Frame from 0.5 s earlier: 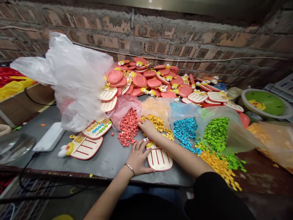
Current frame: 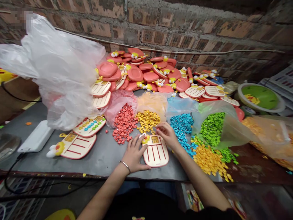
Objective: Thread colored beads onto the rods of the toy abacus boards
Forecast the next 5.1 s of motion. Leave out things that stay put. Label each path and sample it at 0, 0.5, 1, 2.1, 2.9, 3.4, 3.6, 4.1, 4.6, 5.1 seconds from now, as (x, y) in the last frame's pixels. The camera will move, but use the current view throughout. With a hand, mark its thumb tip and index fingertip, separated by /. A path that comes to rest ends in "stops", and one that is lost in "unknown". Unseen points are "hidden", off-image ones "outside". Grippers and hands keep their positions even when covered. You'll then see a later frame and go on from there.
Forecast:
left hand: (151, 169)/(148, 146) (151, 168)/(147, 143) (152, 171)/(147, 139) (150, 169)/(148, 142) (152, 170)/(147, 140) stops
right hand: (156, 130)/(155, 129) (161, 142)/(160, 144) (148, 153)/(145, 143) (162, 139)/(160, 140) (147, 153)/(144, 147) (136, 123)/(135, 122) (148, 127)/(147, 128) (162, 140)/(160, 142) (160, 146)/(157, 140) (143, 135)/(142, 133)

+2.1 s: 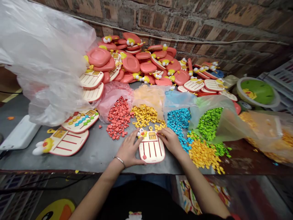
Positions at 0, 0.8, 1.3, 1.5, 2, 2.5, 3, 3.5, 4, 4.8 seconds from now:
right hand: (159, 134)/(157, 136) (143, 149)/(139, 142) (132, 117)/(131, 117) (144, 123)/(143, 123) (158, 135)/(156, 137) (156, 142)/(153, 136) (139, 131)/(137, 129) (139, 120)/(137, 122) (157, 129)/(153, 128) (160, 138)/(157, 137)

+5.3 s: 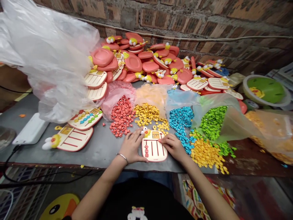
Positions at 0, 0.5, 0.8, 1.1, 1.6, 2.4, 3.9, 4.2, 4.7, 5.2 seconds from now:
right hand: (160, 143)/(157, 144) (148, 142)/(146, 142) (155, 128)/(153, 128) (155, 119)/(153, 119) (162, 123)/(159, 123) (150, 142)/(149, 144) (153, 142)/(153, 137) (151, 132)/(150, 131) (155, 127)/(154, 128) (160, 138)/(156, 138)

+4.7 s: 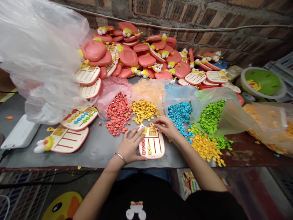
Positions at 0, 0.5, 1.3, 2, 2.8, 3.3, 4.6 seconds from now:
left hand: (147, 160)/(146, 136) (147, 160)/(146, 136) (147, 160)/(146, 136) (147, 159)/(148, 136) (146, 158)/(152, 142) (147, 158)/(151, 140) (147, 158)/(149, 137)
right hand: (154, 124)/(152, 125) (159, 136)/(155, 136) (155, 137)/(153, 133) (145, 119)/(143, 119) (159, 131)/(156, 132) (160, 138)/(156, 136) (161, 136)/(160, 138)

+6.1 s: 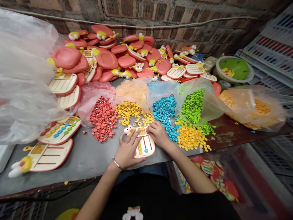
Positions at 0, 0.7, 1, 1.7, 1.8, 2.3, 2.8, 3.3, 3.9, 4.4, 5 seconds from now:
left hand: (145, 158)/(143, 138) (144, 158)/(146, 143) (146, 160)/(147, 145) (145, 158)/(144, 138) (145, 159)/(145, 138) (147, 160)/(148, 138) (146, 161)/(147, 140) (146, 160)/(147, 144) (146, 160)/(145, 138) stops
right hand: (147, 131)/(146, 134) (165, 135)/(163, 134) (157, 130)/(155, 130) (144, 139)/(142, 135) (147, 141)/(143, 132) (168, 133)/(164, 132) (165, 130)/(161, 130) (146, 130)/(145, 128) (147, 138)/(146, 136) (187, 115)/(187, 110) (186, 112)/(185, 111)

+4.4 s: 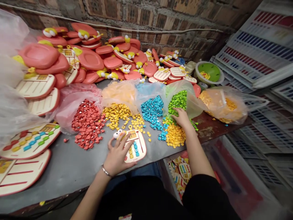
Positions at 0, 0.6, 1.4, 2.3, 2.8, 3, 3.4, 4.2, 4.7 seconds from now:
right hand: (173, 114)/(173, 109) (172, 112)/(171, 111) (142, 131)/(139, 128) (144, 131)/(142, 131) (140, 132)/(140, 132) (136, 130)/(136, 131) (139, 140)/(139, 142) (136, 133)/(136, 136) (150, 130)/(147, 130)

